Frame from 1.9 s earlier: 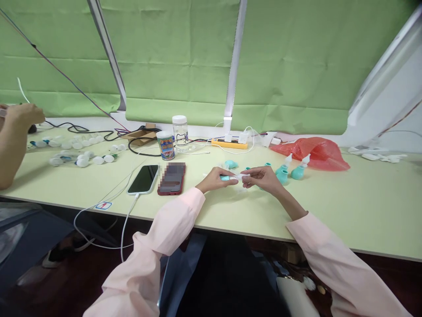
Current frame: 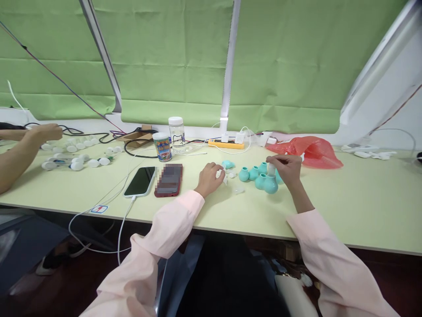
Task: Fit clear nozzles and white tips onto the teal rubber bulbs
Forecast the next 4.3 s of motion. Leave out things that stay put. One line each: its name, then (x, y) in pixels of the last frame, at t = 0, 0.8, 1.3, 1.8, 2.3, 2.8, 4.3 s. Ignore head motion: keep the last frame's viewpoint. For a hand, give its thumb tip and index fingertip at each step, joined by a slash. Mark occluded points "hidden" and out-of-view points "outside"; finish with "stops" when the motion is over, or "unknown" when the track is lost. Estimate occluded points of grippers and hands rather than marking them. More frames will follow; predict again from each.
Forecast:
clear plastic nozzle: (239, 190) (239, 190) (239, 190) (237, 189) (235, 184) (227, 183) (231, 179)
clear plastic nozzle: (271, 170) (278, 170) (280, 171) stops
left hand: (223, 171)/(224, 170) (211, 176)/(216, 170) (213, 178)/(218, 173) (211, 175)/(216, 177) (214, 180)/(218, 181) (214, 179)/(216, 180) (228, 177)/(229, 175)
right hand: (269, 158)/(268, 162) (276, 163)/(277, 166) (262, 160)/(263, 159) (238, 192)/(232, 188) (233, 188)/(230, 183) (229, 186)/(224, 178) (231, 180)/(227, 176)

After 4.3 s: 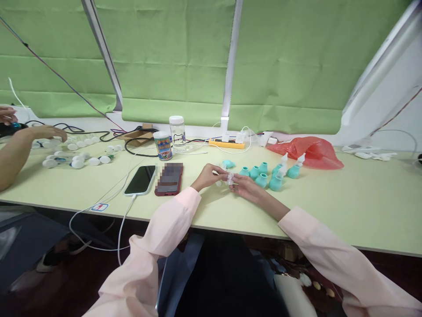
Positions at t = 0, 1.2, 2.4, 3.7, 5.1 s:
teal rubber bulb: (228, 164) (228, 164) (228, 164) (228, 164) (219, 176)
left hand: (228, 176)/(229, 175) (222, 174)/(235, 170) (223, 178)/(235, 171) (219, 174)/(225, 164) (219, 169)/(226, 174)
right hand: (231, 179)/(227, 176) (236, 174)/(232, 171) (236, 174)/(232, 173) (236, 172)/(232, 169) (237, 175)/(238, 171)

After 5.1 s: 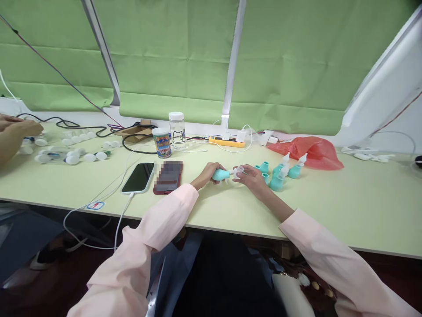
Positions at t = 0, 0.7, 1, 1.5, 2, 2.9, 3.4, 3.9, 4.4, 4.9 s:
teal rubber bulb: (220, 175) (221, 178) (221, 179) (221, 174) (223, 177) (240, 175) (241, 182) (242, 184) (241, 184) (241, 180)
clear plastic nozzle: (237, 172) (231, 180) (230, 180) (234, 177) (235, 181) (247, 164) (235, 170) (234, 174) stops
left hand: (220, 168)/(227, 173) (224, 169)/(219, 179) (226, 168)/(220, 179) (232, 178)/(229, 177) (234, 186)/(231, 180) (219, 173)/(226, 168) (222, 181)/(228, 179) (224, 172)/(227, 165) (228, 166)/(228, 167) (228, 169)/(228, 170)
right hand: (238, 174)/(239, 170) (231, 185)/(229, 180) (230, 185)/(228, 179) (234, 180)/(233, 180) (234, 180)/(235, 183) (245, 164)/(241, 163) (241, 168)/(232, 170) (237, 176)/(236, 179) (234, 177)/(232, 178) (232, 177)/(231, 173)

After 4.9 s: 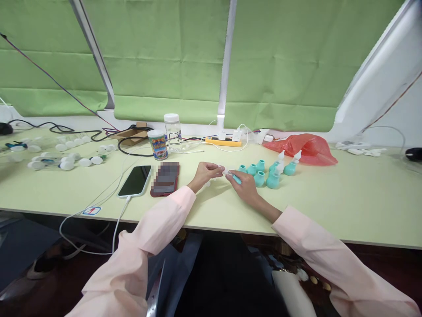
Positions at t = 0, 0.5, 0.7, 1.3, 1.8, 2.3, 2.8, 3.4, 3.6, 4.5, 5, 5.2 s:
teal rubber bulb: (237, 180) (237, 178) (238, 177) (224, 171) (196, 161) (194, 162) stops
clear plastic nozzle: (229, 174) (229, 174) (230, 171) (226, 162) (199, 154) (196, 155) (193, 155) stops
white tip: (224, 171) (224, 171) (226, 168) (226, 157) (201, 151) (197, 150) (192, 150) stops
left hand: (224, 169)/(225, 170) (223, 169)/(225, 170) (225, 165)/(227, 167) (227, 171)/(224, 168) (197, 163)/(195, 158) (200, 158)/(203, 148) (199, 176)/(208, 174) (198, 176)/(204, 172) (200, 175)/(204, 169) (222, 169)/(221, 165) stops
right hand: (228, 176)/(227, 173) (228, 175)/(225, 174) (230, 172)/(227, 172) (231, 170)/(232, 160) (223, 181)/(216, 173) (220, 180)/(216, 178) (223, 178)/(222, 179) (225, 181)/(221, 183) (223, 182)/(218, 180) (225, 172)/(226, 168) stops

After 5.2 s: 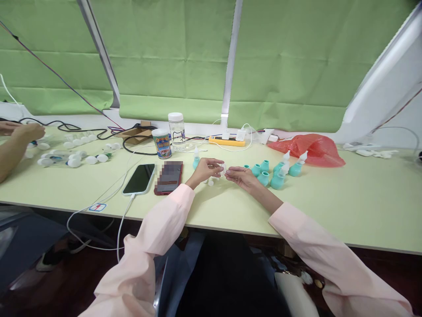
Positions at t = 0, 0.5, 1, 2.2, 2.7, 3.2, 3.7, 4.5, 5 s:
teal rubber bulb: (247, 167) (247, 167) (247, 167) (247, 167) (247, 167) (247, 167) (248, 171) (226, 171) (223, 170)
clear plastic nozzle: (224, 169) (223, 169) (225, 170) (225, 169) (226, 168) (242, 158) (251, 153) (233, 164) (231, 166)
left hand: (225, 169)/(225, 164) (226, 170)/(226, 163) (226, 169)/(227, 166) (223, 166)/(227, 165) (224, 166)/(226, 162) (223, 166)/(224, 162) (246, 174)/(247, 166) (231, 172)/(230, 171) (232, 173)/(228, 171)
right hand: (229, 172)/(229, 169) (226, 171)/(225, 171) (228, 168)/(227, 171) (230, 167)/(230, 169) (230, 166)/(229, 168) (242, 156)/(241, 157) (251, 151)/(251, 151) (232, 170)/(228, 159) (232, 171)/(232, 168)

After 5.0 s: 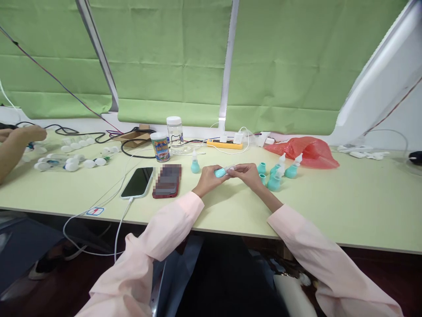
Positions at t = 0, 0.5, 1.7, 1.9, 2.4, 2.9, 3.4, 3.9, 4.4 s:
teal rubber bulb: (220, 173) (219, 177) (218, 175) (219, 175) (211, 167) (214, 172) (212, 180) stops
clear plastic nozzle: (229, 169) (229, 175) (226, 176) (226, 176) (220, 165) (222, 169) (221, 173) (223, 174) (224, 176)
white tip: hidden hidden hidden hidden hidden (229, 166) (230, 170) (230, 174) (230, 175)
left hand: (230, 175)/(227, 173) (228, 180)/(228, 173) (227, 179)/(225, 176) (228, 179)/(227, 174) (221, 168)/(217, 165) (222, 174)/(220, 171) (224, 175)/(223, 177) (224, 179)/(225, 177) (225, 180)/(226, 178)
right hand: (230, 174)/(230, 171) (232, 175)/(228, 177) (230, 176)/(225, 177) (230, 174)/(224, 177) (228, 174)/(225, 165) (231, 167)/(231, 165) (235, 171)/(230, 168) (235, 174)/(230, 173) (234, 175)/(231, 174)

